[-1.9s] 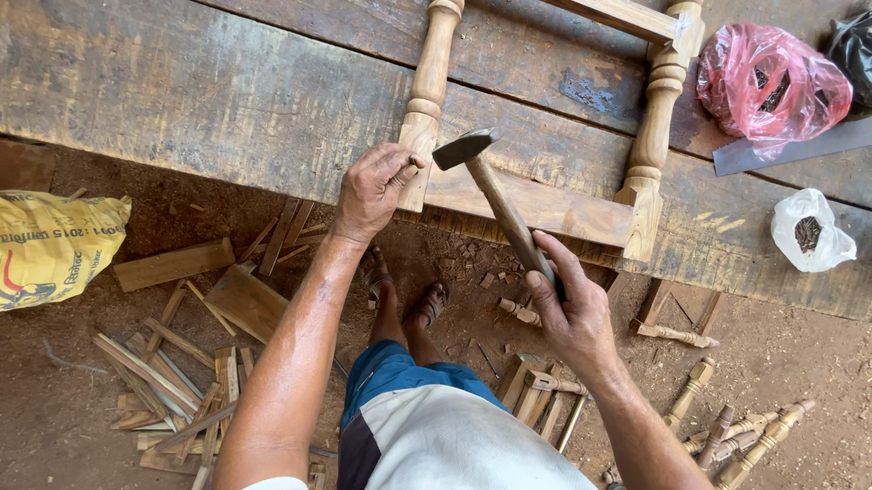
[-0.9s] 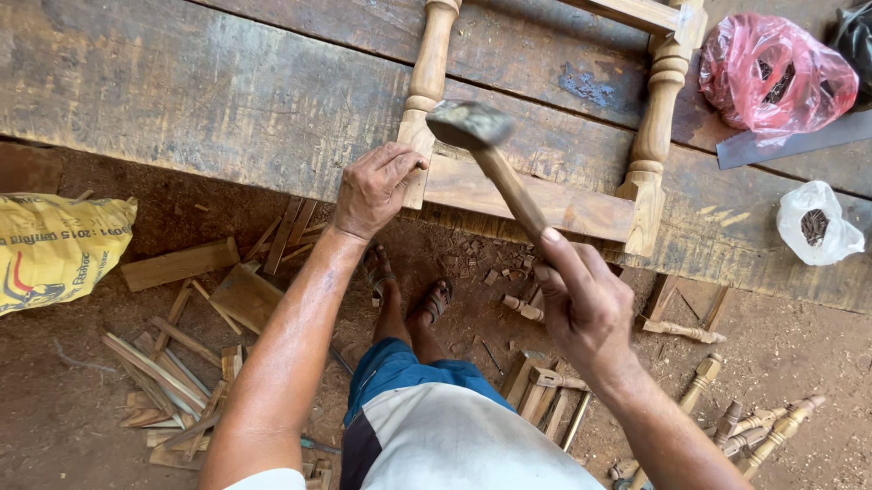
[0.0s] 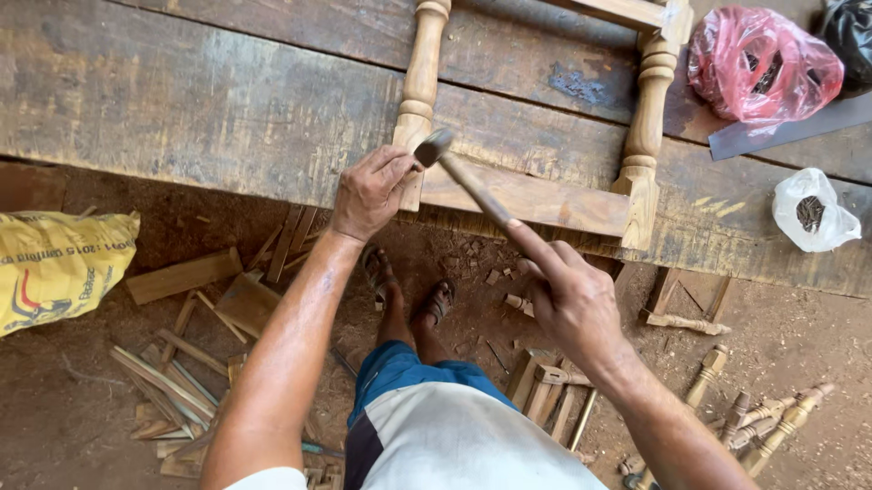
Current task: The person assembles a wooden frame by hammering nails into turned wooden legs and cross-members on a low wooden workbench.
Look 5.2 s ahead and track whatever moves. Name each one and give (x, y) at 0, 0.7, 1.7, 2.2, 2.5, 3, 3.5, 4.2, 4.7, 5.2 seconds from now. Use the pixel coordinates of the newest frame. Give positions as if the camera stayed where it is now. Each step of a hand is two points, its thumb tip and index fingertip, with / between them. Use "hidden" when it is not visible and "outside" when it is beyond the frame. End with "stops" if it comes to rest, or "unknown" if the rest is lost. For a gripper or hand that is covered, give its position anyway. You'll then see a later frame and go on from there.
wooden-handled hammer: (482, 199) (516, 234) (478, 213) (504, 219) (502, 208) (476, 219) (653, 236) (674, 203) (693, 260) (693, 260)
wooden frame with turned legs: (537, 109) (537, 109) (537, 109) (537, 109) (537, 109) (537, 109) (537, 109) (537, 109) (521, 56) outside
left hand: (419, 172)/(417, 163) (416, 182)/(419, 175) (413, 182)/(420, 169) (413, 182)/(417, 170) (414, 183)/(416, 174) (417, 180)/(413, 170) (387, 153)/(397, 158) (423, 239)/(429, 239) (447, 195)/(450, 209) (426, 161)/(415, 170)
right hand: (534, 268)/(522, 224) (538, 295)/(545, 263) (518, 276)/(512, 236) (535, 271)/(525, 243) (537, 274)/(538, 241) (520, 280)/(509, 240) (644, 284)/(666, 266) (675, 230)/(694, 215) (567, 39)/outside outside

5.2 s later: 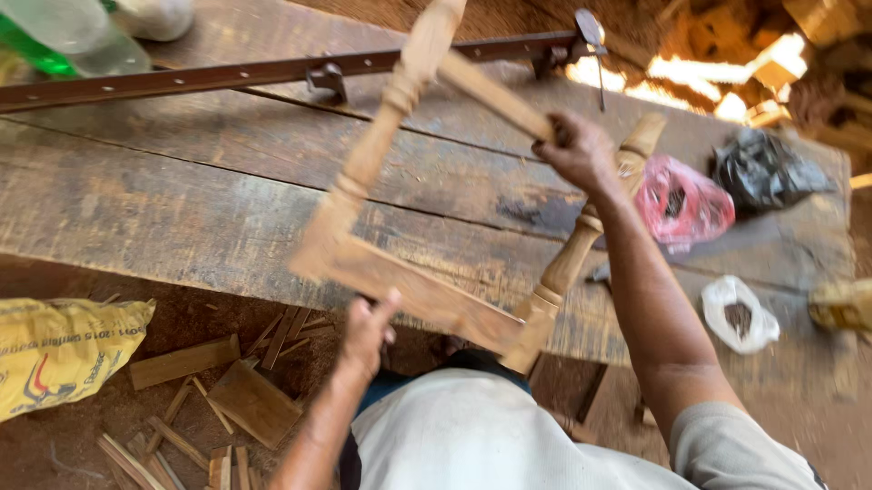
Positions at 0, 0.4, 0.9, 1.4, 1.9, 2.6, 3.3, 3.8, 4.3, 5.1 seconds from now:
wooden frame with turned legs: (470, 197) (472, 225) (428, 244) (423, 233) (430, 234) (448, 231) stops
small nail: hidden hidden hidden hidden hidden hidden hidden (614, 404) (620, 382) (626, 360)
left hand: (397, 293)/(391, 298) (378, 126)/(378, 112) (342, 306)/(323, 294) (344, 358)/(297, 301) (334, 325)/(307, 304) (419, 367)/(407, 360) (473, 371)/(468, 360) (596, 404)/(597, 388) (549, 362)/(552, 354) (623, 364)/(620, 365)
right hand: (536, 149)/(549, 117) (536, 279)/(561, 266) (451, 319)/(455, 329) (530, 333)/(553, 299) (728, 358)/(724, 350) (691, 360)/(690, 361) (749, 369)/(743, 373) (643, 420)/(637, 409) (681, 413)/(676, 410) (764, 393)/(754, 390)

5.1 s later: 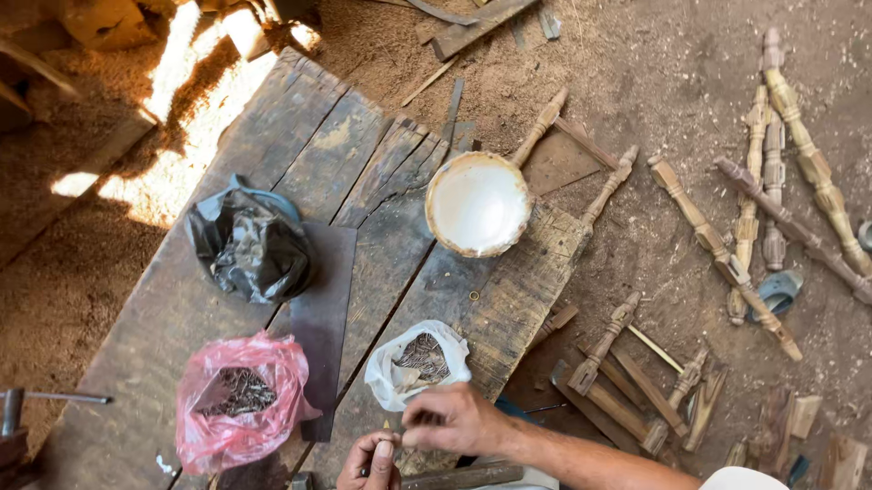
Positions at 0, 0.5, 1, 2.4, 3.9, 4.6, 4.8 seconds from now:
wooden-handled hammer: (416, 480) (416, 480) (416, 480) (416, 480) (416, 480) outside outside
small nail: (387, 429) hidden hidden hidden outside outside outside
left hand: (385, 448)/(390, 440) (385, 415)/(388, 413) (390, 402)/(392, 400) outside outside outside outside
right hand: (411, 442)/(411, 430) (495, 252)/(521, 229) (504, 283)/(527, 268) outside outside outside outside

